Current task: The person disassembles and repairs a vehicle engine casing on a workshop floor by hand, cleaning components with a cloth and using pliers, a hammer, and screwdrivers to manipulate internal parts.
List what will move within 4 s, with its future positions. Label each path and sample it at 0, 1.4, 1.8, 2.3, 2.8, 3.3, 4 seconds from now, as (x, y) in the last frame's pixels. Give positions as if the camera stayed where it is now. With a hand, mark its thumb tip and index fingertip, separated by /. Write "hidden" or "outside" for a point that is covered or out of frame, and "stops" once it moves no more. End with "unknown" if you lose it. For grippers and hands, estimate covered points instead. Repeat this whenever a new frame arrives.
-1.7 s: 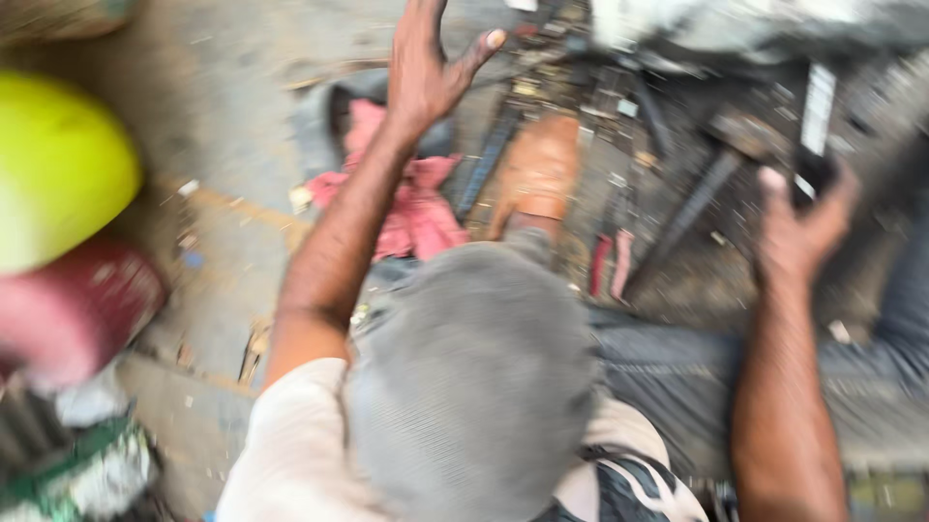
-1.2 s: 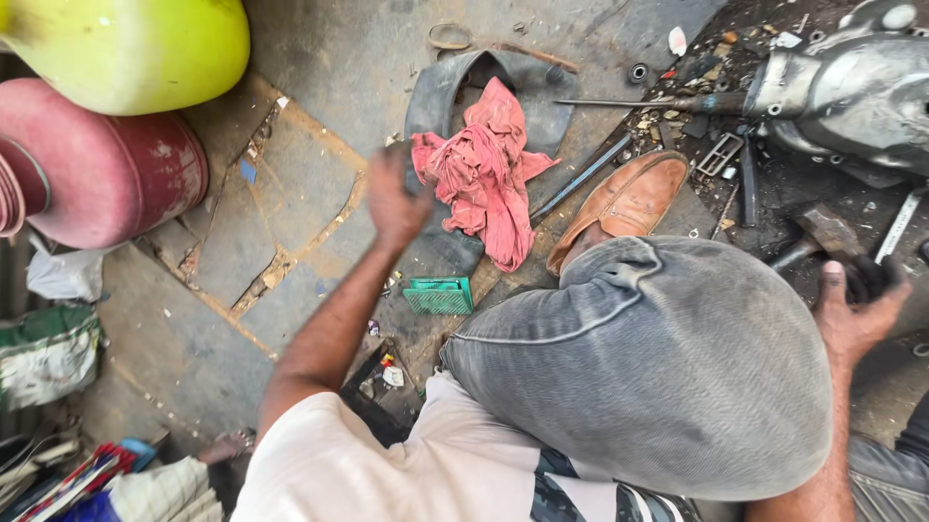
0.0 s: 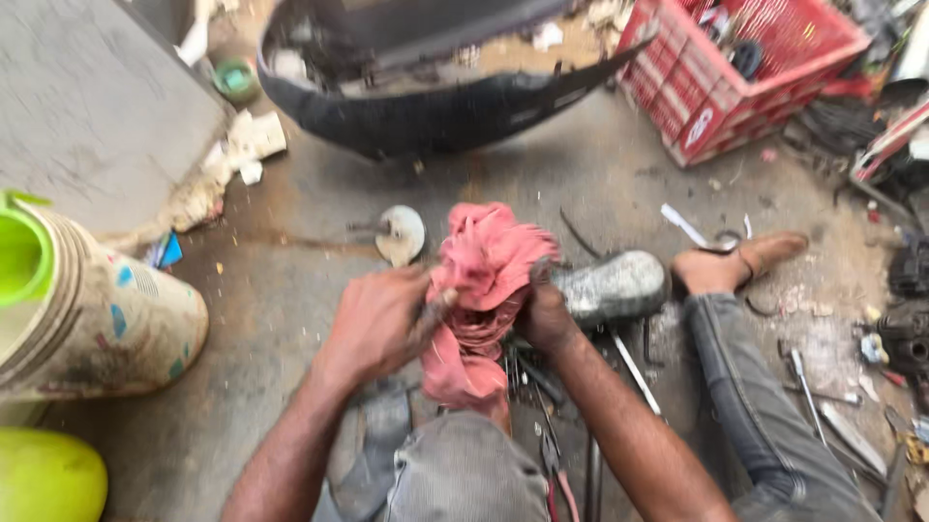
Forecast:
pink cloth rag: (482, 290) (509, 292) (490, 291) (532, 287) (543, 288) (478, 293) (500, 264)
left hand: (445, 305)/(442, 293) (529, 270)/(497, 215) (479, 236)/(490, 224) (549, 248)/(539, 225) (505, 234)/(513, 225) (460, 210)/(464, 202) (535, 269)/(522, 252)
right hand: (549, 260)/(498, 255) (565, 253)/(511, 247) (541, 299)/(497, 255) (533, 239)/(513, 231) (612, 215)/(611, 201) (482, 301)/(516, 219) (565, 326)/(489, 262)

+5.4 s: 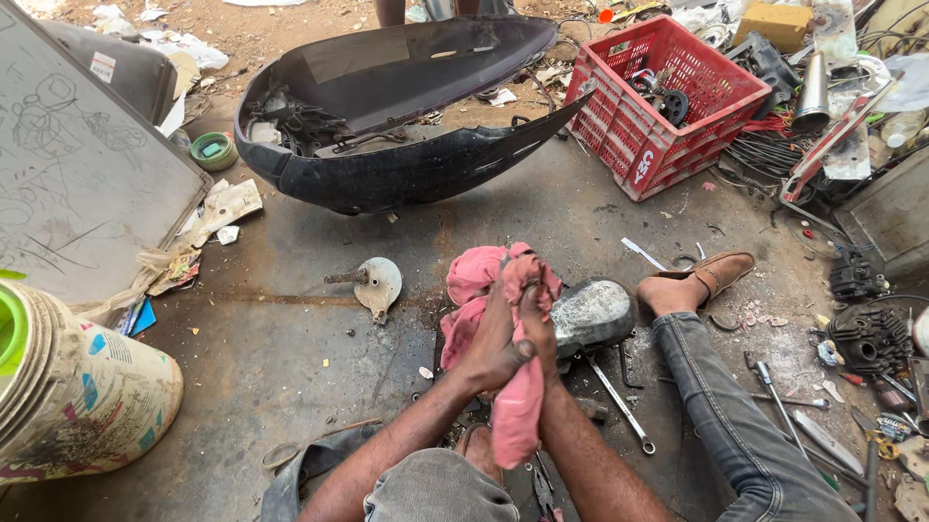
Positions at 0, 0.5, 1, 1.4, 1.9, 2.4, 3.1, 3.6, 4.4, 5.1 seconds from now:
pink cloth rag: (501, 326) (531, 303) (503, 313) (524, 283) (452, 349) (248, 477) outside stops
silver engine casing: (584, 319) (584, 319) (584, 319) (584, 319) (584, 319) (584, 319) (584, 319) (584, 319) (584, 319) (529, 286)
long steel bolt: hidden hidden hidden hidden hidden hidden (500, 496) (499, 521) (532, 434) (567, 396)
left hand: (525, 348)/(519, 266) (564, 427)/(549, 311) (468, 325)/(505, 294) (475, 371)/(489, 294) (501, 397)/(466, 318) (169, 475)/(183, 439) outside/(369, 505) (431, 513)/(416, 494) (474, 444)/(467, 411) (480, 410)/(465, 370)
right hand: (527, 297)/(512, 283) (550, 273)/(542, 286) (511, 290)/(531, 252) (555, 249)/(541, 234) (465, 362)/(451, 318) (505, 444)/(489, 444) (591, 487)/(592, 476) outside (574, 461)/(575, 456) (588, 398)/(592, 387)

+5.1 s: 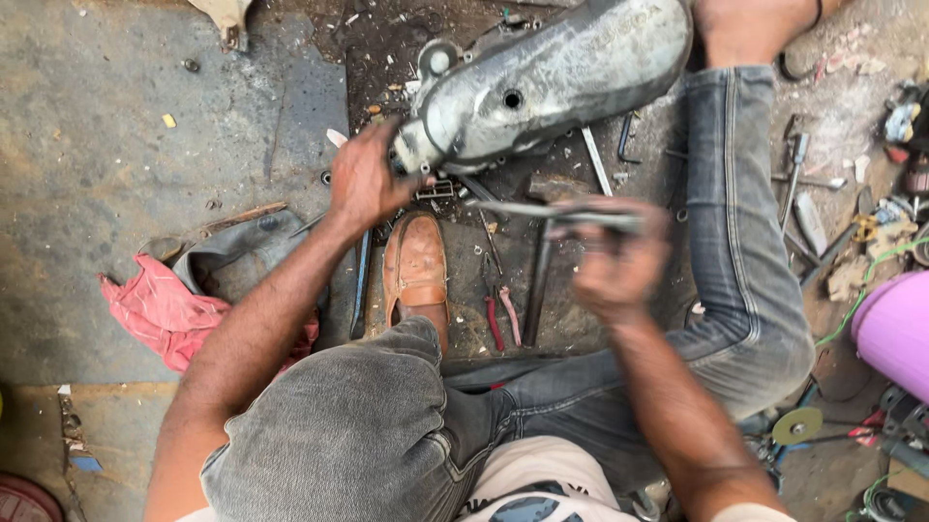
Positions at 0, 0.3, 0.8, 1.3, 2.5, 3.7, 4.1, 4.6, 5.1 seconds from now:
silver engine casing: (540, 84) (542, 61) (542, 59) (528, 72) (544, 174) (460, 193) (452, 195) stops
long steel bolt: (555, 213) (649, 126) (565, 119) (539, 105) (602, 301) (587, 268) (582, 276) (521, 195) (538, 190)
left hand: (425, 179)/(402, 117) (428, 193)/(394, 131) (424, 194)/(392, 133) (426, 189)/(394, 122) (447, 210)/(432, 149) (430, 230)/(442, 197) (438, 235)/(449, 198) (440, 236)/(445, 192) (439, 234)/(446, 191)
right hand: (583, 215)/(595, 200) (680, 154)/(717, 138) (576, 121)/(579, 104) (536, 104)/(536, 86) (618, 304)/(630, 299) (631, 286)/(656, 290) (625, 294)/(659, 296) (566, 214)/(589, 216) (577, 214)/(601, 217)

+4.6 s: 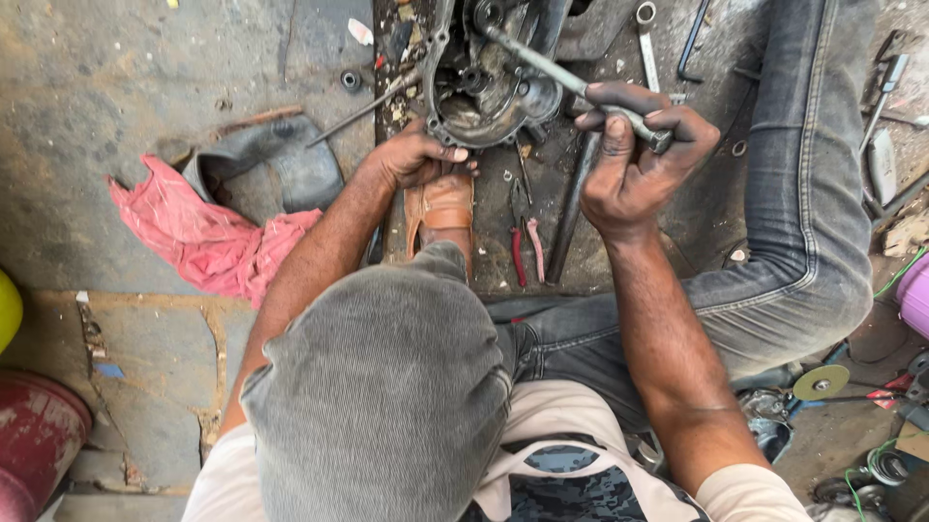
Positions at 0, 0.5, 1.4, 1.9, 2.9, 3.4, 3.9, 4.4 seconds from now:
silver engine casing: (498, 65) (493, 70) (494, 73) (493, 66) (544, 54) (566, 36) hidden hidden
long steel bolt: (576, 86) (584, 70) (577, 69) (649, 103) (721, 167) (698, 153) (634, 17) (587, 185)
left hand: (466, 153)/(473, 105) (466, 151)/(474, 105) (465, 150)/(442, 104) (453, 150)/(443, 103) (426, 123)/(406, 38) (412, 53)/(414, 10) unknown
right hand: (628, 111)/(657, 113) (640, 112)/(672, 114) (647, 114)/(673, 122) (720, 144)/(753, 153) (774, 216)/(811, 224) (768, 207)/(810, 212) (766, 61)/(827, 43) (617, 166)/(625, 150)

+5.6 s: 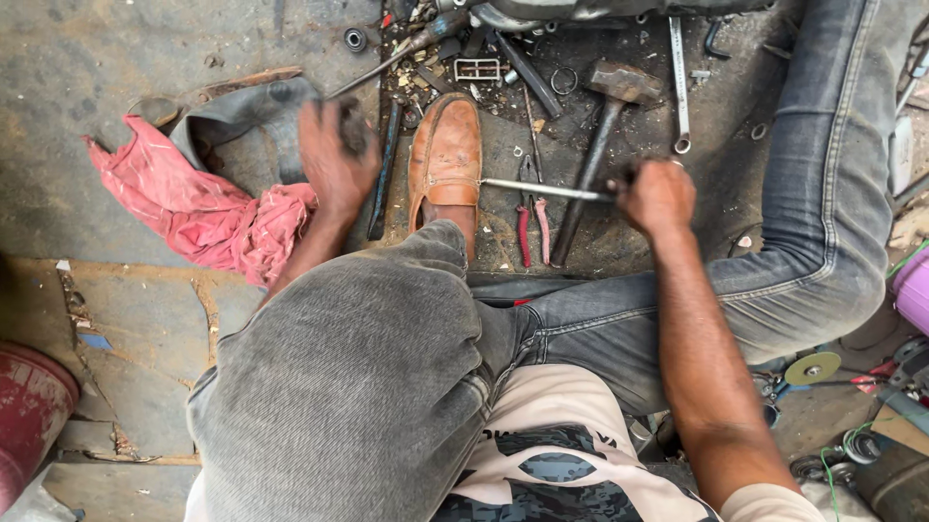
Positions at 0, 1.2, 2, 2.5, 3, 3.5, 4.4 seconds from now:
long steel bolt: (552, 190) (529, 232) stops
red and pink handled pliers: (531, 215) (531, 215) (531, 215) (531, 215) (532, 225) (555, 194) (523, 132)
short dark metal punch: (530, 75) (530, 75) (525, 82) (563, 108) (665, 176) (755, 185) (637, 160)
left hand: (365, 128)/(345, 102) (453, 144)/(449, 125) (437, 166)/(433, 148) (469, 203)/(482, 184) (536, 218)/(526, 205) (527, 185)/(541, 184) (519, 121)/(512, 145)
right hand: (615, 181)/(623, 173) (538, 205)/(557, 184) (555, 128)/(580, 114) (583, 131)/(596, 137) (621, 154)/(645, 164) (678, 160)/(694, 170) (620, 131)/(638, 118)

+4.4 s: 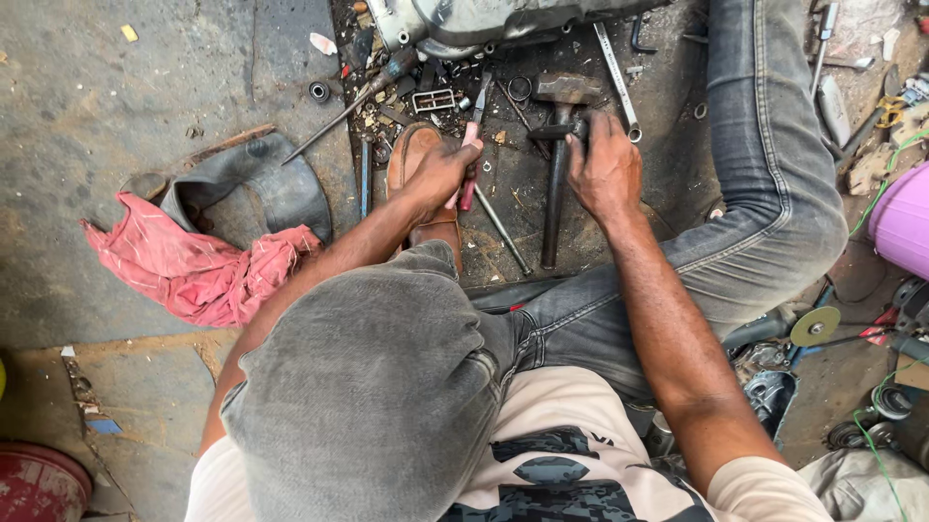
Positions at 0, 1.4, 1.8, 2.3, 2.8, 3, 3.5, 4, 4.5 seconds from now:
red and pink handled pliers: (473, 142) (523, 160) (520, 134) (550, 63) (544, 31) (543, 35) (507, 44) (487, 29) (476, 9)
short dark metal punch: (563, 130) (547, 86) (538, 55) outside outside hidden hidden hidden hidden
left hand: (480, 143)/(479, 167) (509, 196)/(525, 168) (518, 172)/(537, 157) (559, 82)/(581, 75) (548, 44)/(590, 36) (546, 41)/(588, 27) (503, 45)/(477, 21) (447, 137)/outside (404, 106)/outside
right hand: (576, 135)/(590, 119) (563, 114)/(581, 79) (565, 78)/(583, 40) outside (557, 91)/(622, 30) (522, 147)/(600, 78) (539, 116)/(520, 112) (436, 107)/(430, 100) (411, 89)/(397, 80)

